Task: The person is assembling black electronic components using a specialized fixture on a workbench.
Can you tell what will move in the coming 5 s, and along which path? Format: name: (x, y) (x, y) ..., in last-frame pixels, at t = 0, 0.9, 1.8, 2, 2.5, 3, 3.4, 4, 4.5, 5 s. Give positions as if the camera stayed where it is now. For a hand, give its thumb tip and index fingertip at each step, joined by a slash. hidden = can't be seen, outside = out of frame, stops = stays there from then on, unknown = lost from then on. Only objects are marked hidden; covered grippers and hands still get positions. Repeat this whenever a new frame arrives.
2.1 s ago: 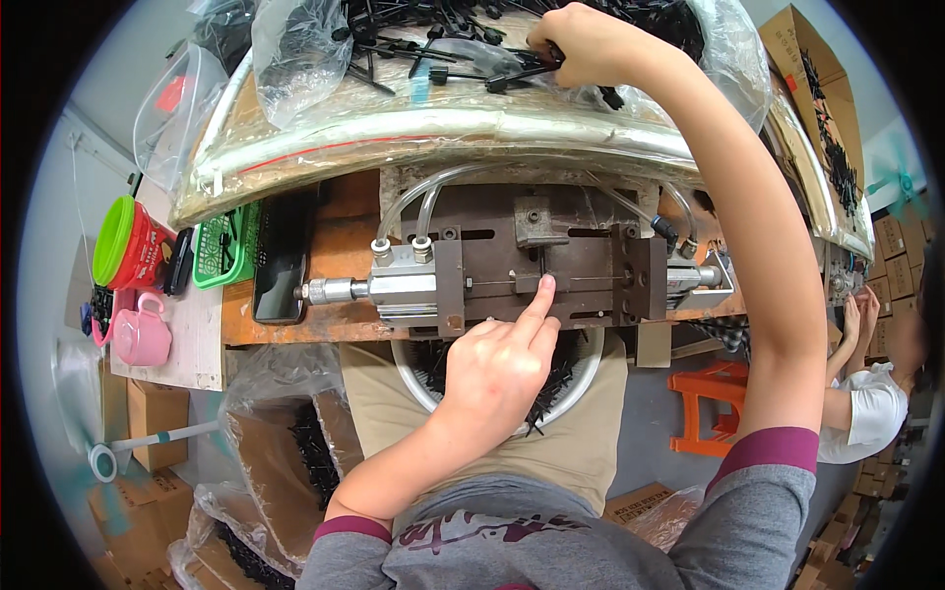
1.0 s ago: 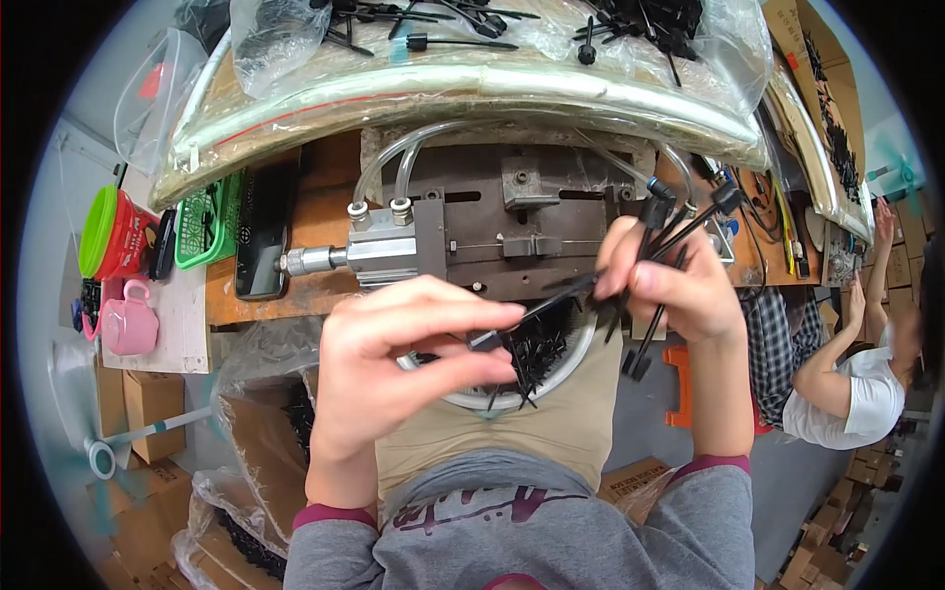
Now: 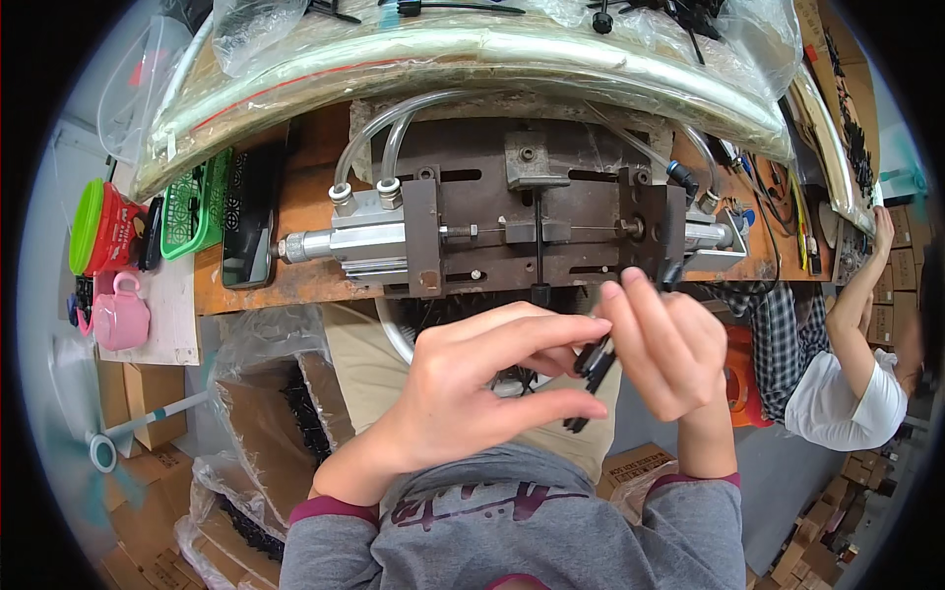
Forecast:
bunch of black plastic stems: (613, 351) (633, 328) (665, 327) (652, 338) (634, 348) (662, 312) (651, 313) (695, 276) (607, 306) hidden
black plastic stem with cap: hidden hidden (537, 235) (538, 256) hidden hidden hidden hidden hidden hidden
black plastic stem with cap: hidden hidden hidden hidden (595, 305) (537, 229) (534, 251) hidden hidden hidden
left hand: (582, 395)/(589, 327) (572, 394)/(582, 334) (553, 336)/(549, 304) (565, 378)/(585, 340) (557, 385)/(580, 352) (532, 318)/(538, 287) (569, 377)/(592, 325) (530, 318)/(534, 289) (512, 232)/(513, 189) (433, 17)/outside
right hand: (618, 303)/(615, 282) (628, 273)/(641, 251) (686, 272)/(651, 277) (669, 271)/(634, 281) (655, 272)/(615, 247) (696, 292)/(678, 282) (649, 299)/(644, 288) (737, 304)/(703, 230) (592, 333)/(609, 308) (547, 310)/(546, 291)

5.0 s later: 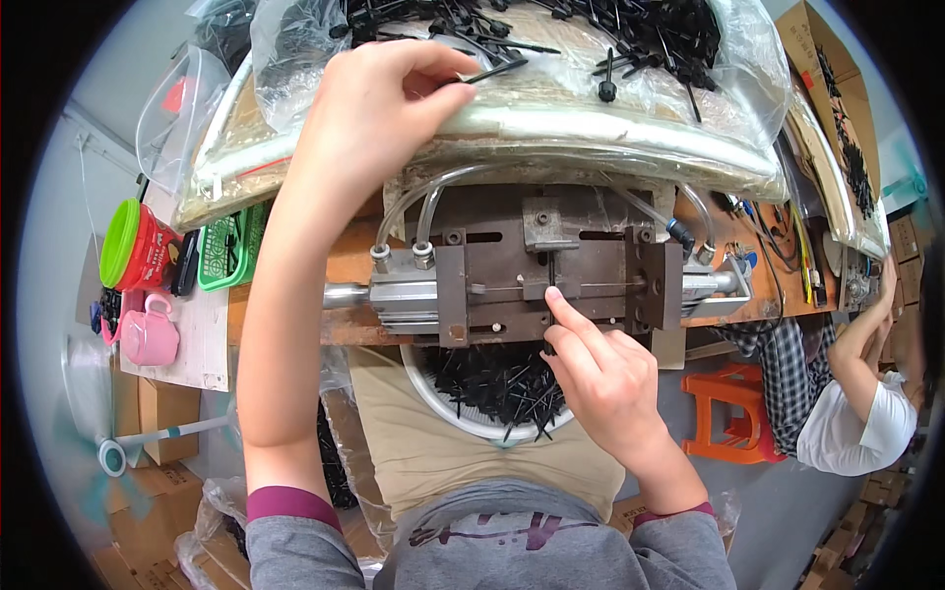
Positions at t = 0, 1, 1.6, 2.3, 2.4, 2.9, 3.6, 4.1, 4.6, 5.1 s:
black plastic stem with cap: (484, 74) (544, 301) (557, 279) hidden hidden hidden hidden hidden hidden hidden
bunch of black plastic stems: hidden (486, 49) (548, 42) (575, 57) (607, 50) (629, 143) (668, 303) (672, 341) (649, 346) (654, 353)
black plastic stem with cap: hidden hidden hidden hidden hidden hidden (534, 301) (554, 281) (553, 326) hidden
left hand: (465, 93)/(462, 68) (530, 405)/(534, 374) (555, 365)/(557, 341) (551, 358)/(551, 338) (552, 357)/(552, 338) (547, 356)/(523, 260) (520, 369)/(529, 327) (555, 362)/(554, 336) (570, 411)/(593, 381) (551, 374)/(554, 347)
right hand: (562, 358)/(561, 341) (489, 69)/(504, 48) (560, 68)/(568, 49) (589, 84)/(589, 59) (598, 65)/(602, 42) (603, 185)/(606, 191) (643, 313)/(617, 303) (662, 334)/(644, 333) (642, 343)/(622, 341) (641, 343)/(616, 336)

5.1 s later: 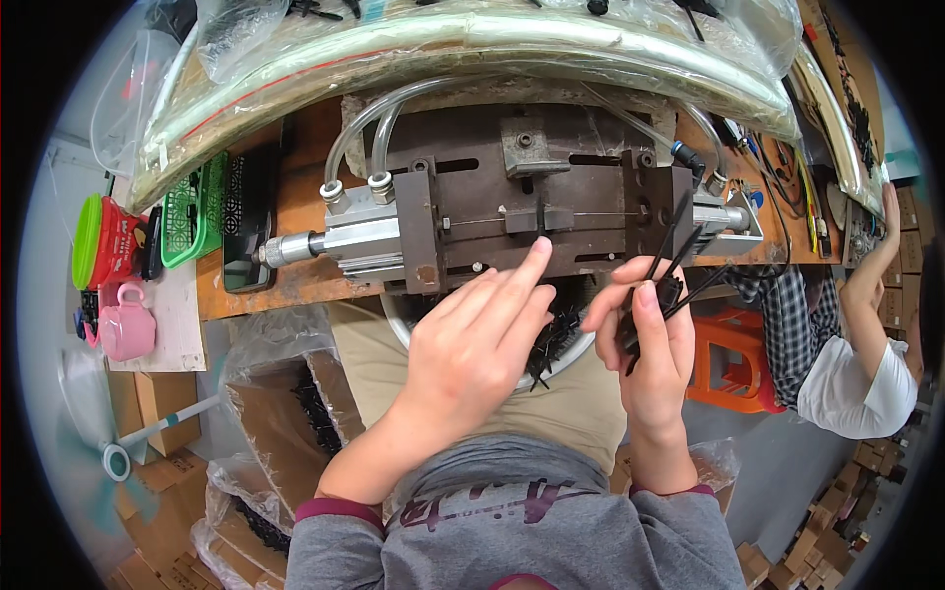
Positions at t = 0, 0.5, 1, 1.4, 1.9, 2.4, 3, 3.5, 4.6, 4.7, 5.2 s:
bunch of black plastic stems: (661, 295) (670, 311) (648, 280) (688, 319) (600, 315) (635, 392) (660, 347) (658, 361) (631, 338) (635, 326) (666, 339)
black plastic stem with cap: (540, 221) (540, 233) (540, 229) (521, 349) (518, 346) (500, 367) (542, 493) (529, 518) (493, 491) (501, 476) (570, 341)
black plastic stem with cap: hidden hidden hidden hidden hidden (572, 381) (603, 415) (597, 415) (564, 387) (564, 360) (540, 207)
left hand: (543, 320)/(545, 289) (560, 326)/(564, 296) (545, 298)/(555, 275) (519, 364)/(530, 351) (530, 354)/(532, 341) (540, 394)/(549, 367) (579, 463)/(588, 440) (556, 469)/(566, 448) (534, 442)/(539, 419) (540, 422)/(543, 398) (540, 299)/(537, 274)
right hand: (647, 283)/(617, 274) (658, 294)/(625, 302) (621, 270)/(601, 272) (661, 302)/(646, 309) (589, 325)/(606, 318) (599, 381)/(615, 369) (627, 357)/(601, 363) (632, 356)/(602, 374) (596, 337)/(566, 343) (613, 317)/(574, 319) (660, 321)/(610, 343)

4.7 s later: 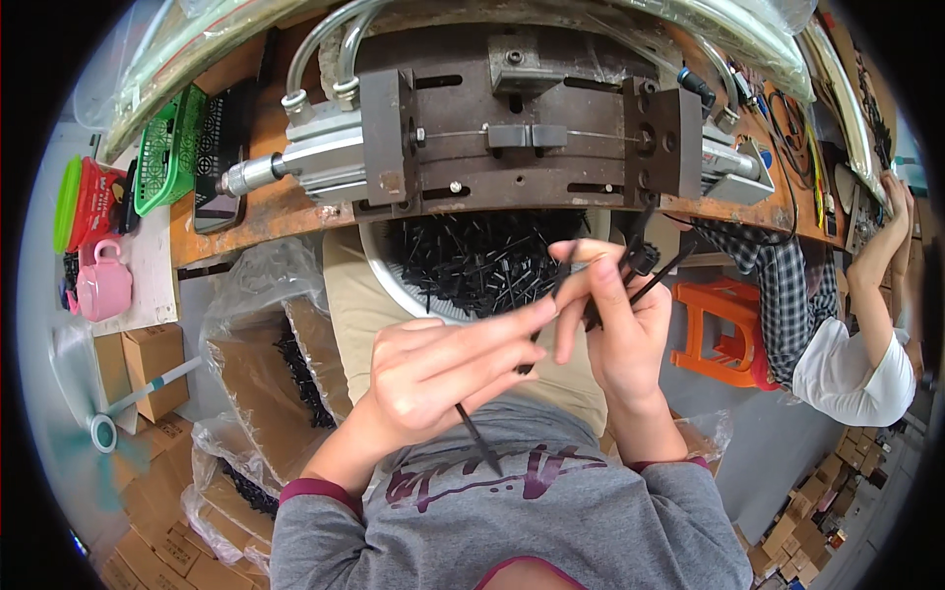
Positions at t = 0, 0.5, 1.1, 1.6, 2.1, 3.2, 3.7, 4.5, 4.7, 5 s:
bunch of black plastic stems: (635, 265) (670, 284) (653, 266) (682, 274) (703, 302) (682, 258) hidden hidden hidden hidden
black plastic stem with cap: (472, 432) (559, 277) (548, 401) (561, 298) (564, 285) (562, 299) (521, 315) (551, 269) (542, 237) (437, 254)
black plastic stem with cap: (552, 298) (528, 124) (518, 223) hidden hidden hidden hidden hidden hidden hidden
black plastic stem with cap: hidden hidden (579, 232) (528, 130) hidden hidden hidden hidden hidden hidden
left hand: (523, 372)/(526, 342) (526, 231)/(524, 201) (571, 318)/(584, 278) (536, 238)/(532, 207) (545, 247)/(540, 205) (556, 269)/(564, 208) (529, 267)/(512, 233) (542, 230)/(527, 203) (543, 290)/(540, 252) (485, 307)/(501, 269)
right hand: (610, 253)/(565, 255) (663, 263)/(606, 284) (643, 230)/(576, 215) (681, 265)/(641, 264) (638, 287)/(657, 230) (723, 225)/(671, 241) unknown

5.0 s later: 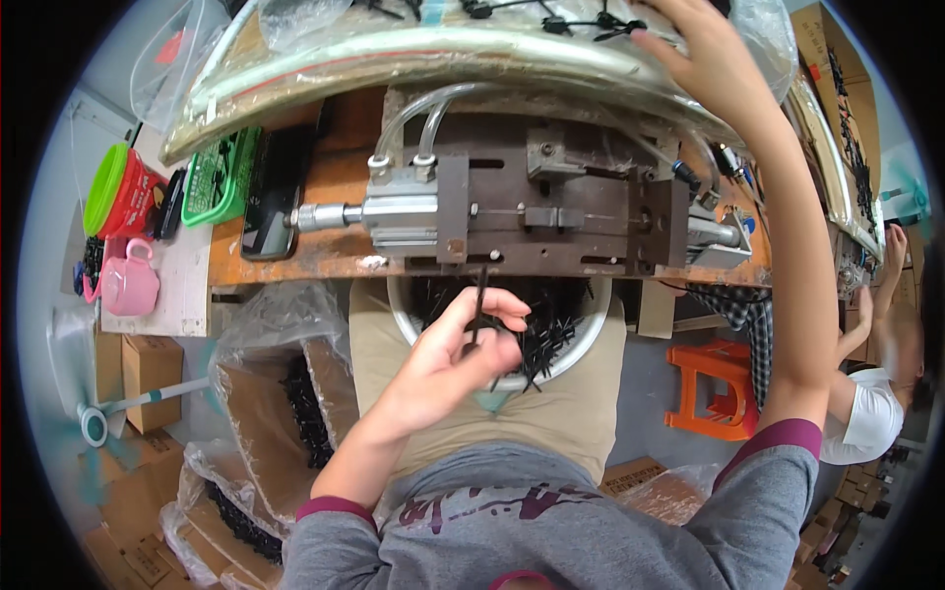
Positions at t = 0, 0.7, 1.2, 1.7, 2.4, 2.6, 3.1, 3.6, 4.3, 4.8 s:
black plastic stem with cap: (480, 307) (515, 344) hidden hidden hidden hidden hidden hidden hidden hidden
black plastic stem with cap: hidden hidden (620, 256) (624, 310) (596, 332) (590, 330) (571, 326) (561, 335) (568, 333) (542, 225)
left hand: (516, 352)/(529, 322) (512, 362)/(542, 401) (103, 120)/(142, 102) (208, 184)/(209, 168) (205, 179)/(196, 163) (187, 190)/(173, 162) (519, 407)/(543, 374) (516, 411)/(535, 377) (525, 408)/(541, 372) (533, 325)/(542, 291)
right hand: (646, 34)/(646, 5) (523, 309)/(505, 317) (663, 238)/(632, 233) (637, 304)/(620, 302) (605, 322)/(594, 317) (598, 308)/(594, 290) (604, 268)/(579, 282) (593, 289)/(566, 292) (595, 293)/(571, 293) (660, 148)/(661, 140)

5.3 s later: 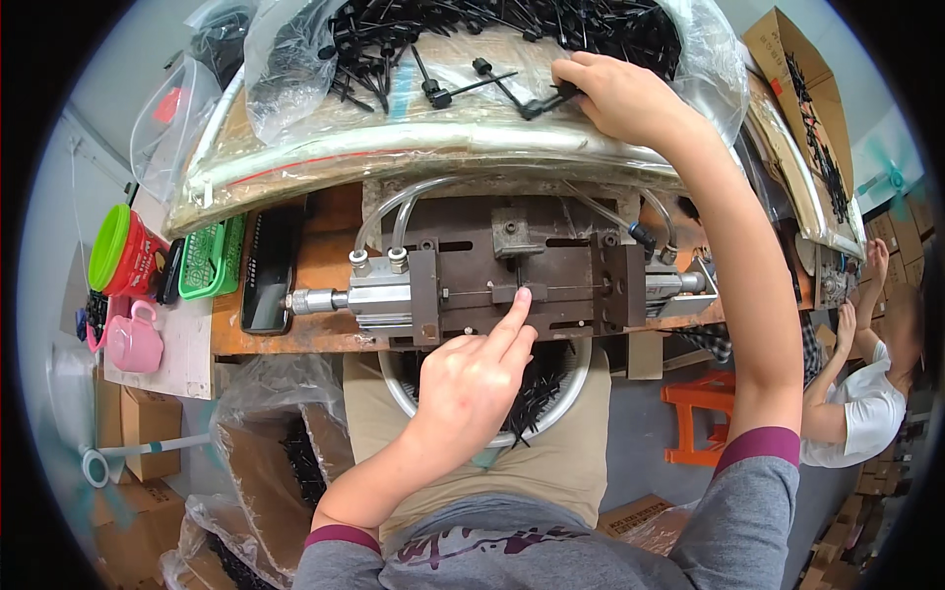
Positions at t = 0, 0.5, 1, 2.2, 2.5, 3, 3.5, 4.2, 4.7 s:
bunch of black plastic stems: (561, 96) (586, 148) (566, 303) (588, 412) (618, 398) (636, 358) (596, 356) (619, 385) (597, 382)
black plastic stem with cap: hidden hidden (559, 352) (524, 309) hidden hidden hidden hidden hidden
black plastic stem with cap: hidden hidden hidden (564, 342) (538, 324) (523, 288) (523, 315) hidden hidden
left hand: (520, 363)/(523, 341) (533, 383)/(540, 348) (545, 409)/(544, 346) (560, 417)/(559, 368) (543, 391)/(554, 351) (522, 364)/(527, 337) (552, 410)/(564, 377) (544, 385)/(546, 354) (526, 385)/(533, 356)
right hand: (590, 100)/(567, 78) (611, 133)/(602, 113) (566, 281)/(560, 255) (575, 370)/(565, 332) (569, 352)/(576, 326) (637, 342)/(607, 362) (581, 346)/(562, 374) (650, 340)/(619, 374) (638, 339)/(573, 336)

